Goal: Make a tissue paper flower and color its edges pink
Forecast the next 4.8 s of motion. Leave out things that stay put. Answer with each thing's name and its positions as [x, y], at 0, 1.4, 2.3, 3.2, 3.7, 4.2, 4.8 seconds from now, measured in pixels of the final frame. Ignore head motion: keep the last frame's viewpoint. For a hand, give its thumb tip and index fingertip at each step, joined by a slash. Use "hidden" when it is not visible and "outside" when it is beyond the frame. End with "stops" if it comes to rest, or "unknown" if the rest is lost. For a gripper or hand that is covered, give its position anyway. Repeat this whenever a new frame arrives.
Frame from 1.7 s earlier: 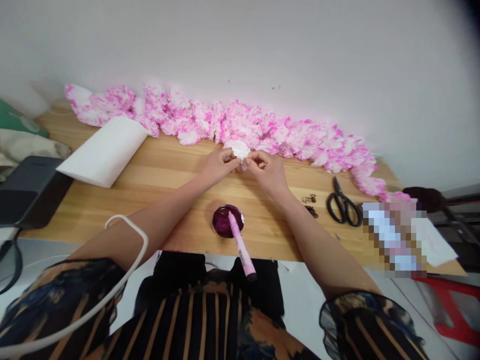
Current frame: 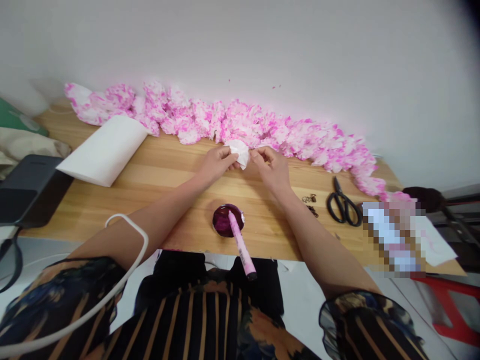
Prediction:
left hand: [239, 155]/[237, 163] [242, 158]/[237, 166] [240, 161]/[238, 165] [242, 164]/[235, 174] [241, 162]/[235, 170] stops
right hand: [251, 153]/[250, 160] [243, 161]/[245, 166] [249, 155]/[248, 147] [250, 160]/[247, 145] [245, 161]/[245, 144] [248, 161]/[245, 143] [255, 153]/[250, 145]

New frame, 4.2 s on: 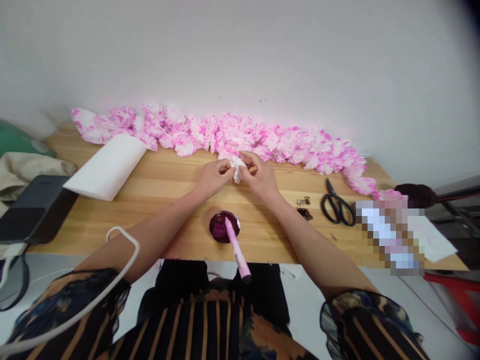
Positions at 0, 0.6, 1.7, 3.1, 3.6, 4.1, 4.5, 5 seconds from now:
left hand: [236, 169]/[229, 178] [235, 169]/[231, 175] [237, 166]/[231, 171] [234, 165]/[232, 171] [232, 167]/[234, 166] [234, 166]/[234, 170] stops
right hand: [241, 169]/[237, 152] [246, 162]/[241, 155] [239, 169]/[232, 173] [235, 169]/[233, 168] [241, 166]/[239, 169] [238, 167]/[232, 168] stops

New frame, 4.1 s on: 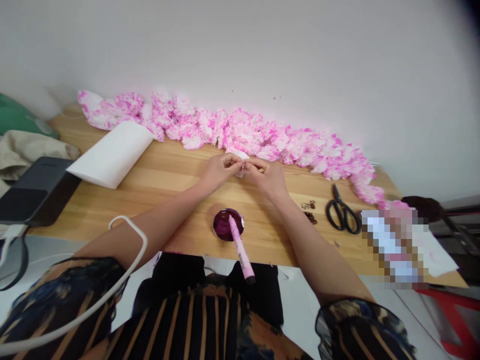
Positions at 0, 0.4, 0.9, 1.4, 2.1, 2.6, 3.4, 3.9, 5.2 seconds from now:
left hand: [242, 164]/[241, 167] [240, 165]/[239, 168] [242, 164]/[240, 167] [241, 166]/[241, 168] [240, 165]/[238, 156] [239, 159]/[236, 164] [238, 167]/[238, 168] stops

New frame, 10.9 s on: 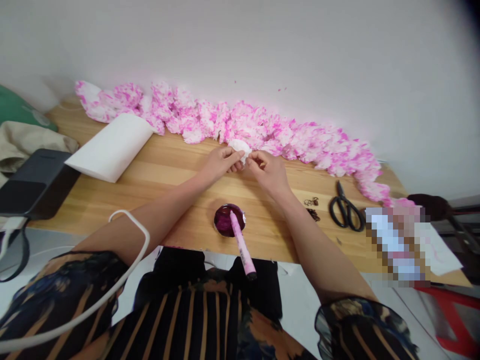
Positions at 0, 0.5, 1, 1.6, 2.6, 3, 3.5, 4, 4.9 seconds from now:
left hand: [244, 153]/[240, 163] [241, 158]/[240, 162] [244, 154]/[239, 163] [243, 157]/[239, 164] [244, 150]/[238, 162] [241, 155]/[236, 160] [240, 151]/[235, 156] [241, 150]/[234, 157] [245, 164]/[238, 169]
right hand: [249, 161]/[247, 165] [251, 158]/[249, 162] [248, 161]/[246, 166] [250, 159]/[249, 164] [248, 160]/[246, 163] [251, 159]/[248, 160] [248, 160]/[245, 159] [250, 159]/[245, 156] [251, 159]/[253, 144]

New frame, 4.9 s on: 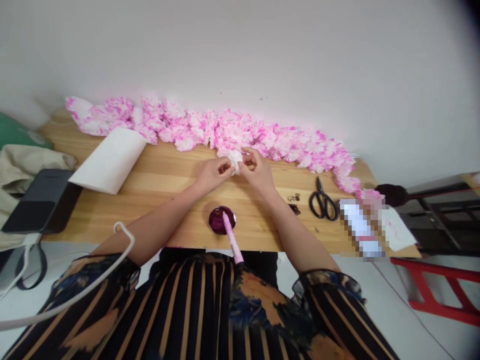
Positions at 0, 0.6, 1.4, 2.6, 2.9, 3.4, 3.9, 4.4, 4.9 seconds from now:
left hand: [234, 170]/[228, 174] [228, 163]/[224, 156] [236, 165]/[231, 172] [229, 157]/[225, 159] [232, 164]/[230, 161] [235, 166]/[236, 157] [235, 164]/[235, 155] [236, 171]/[232, 164] [231, 153]/[230, 158]
right hand: [239, 164]/[240, 150] [238, 167]/[236, 151] [239, 164]/[240, 155] [245, 159]/[245, 152] [243, 161]/[243, 152] [243, 157]/[241, 144] [241, 159]/[247, 139] [238, 170]/[236, 165] [239, 162]/[240, 160]

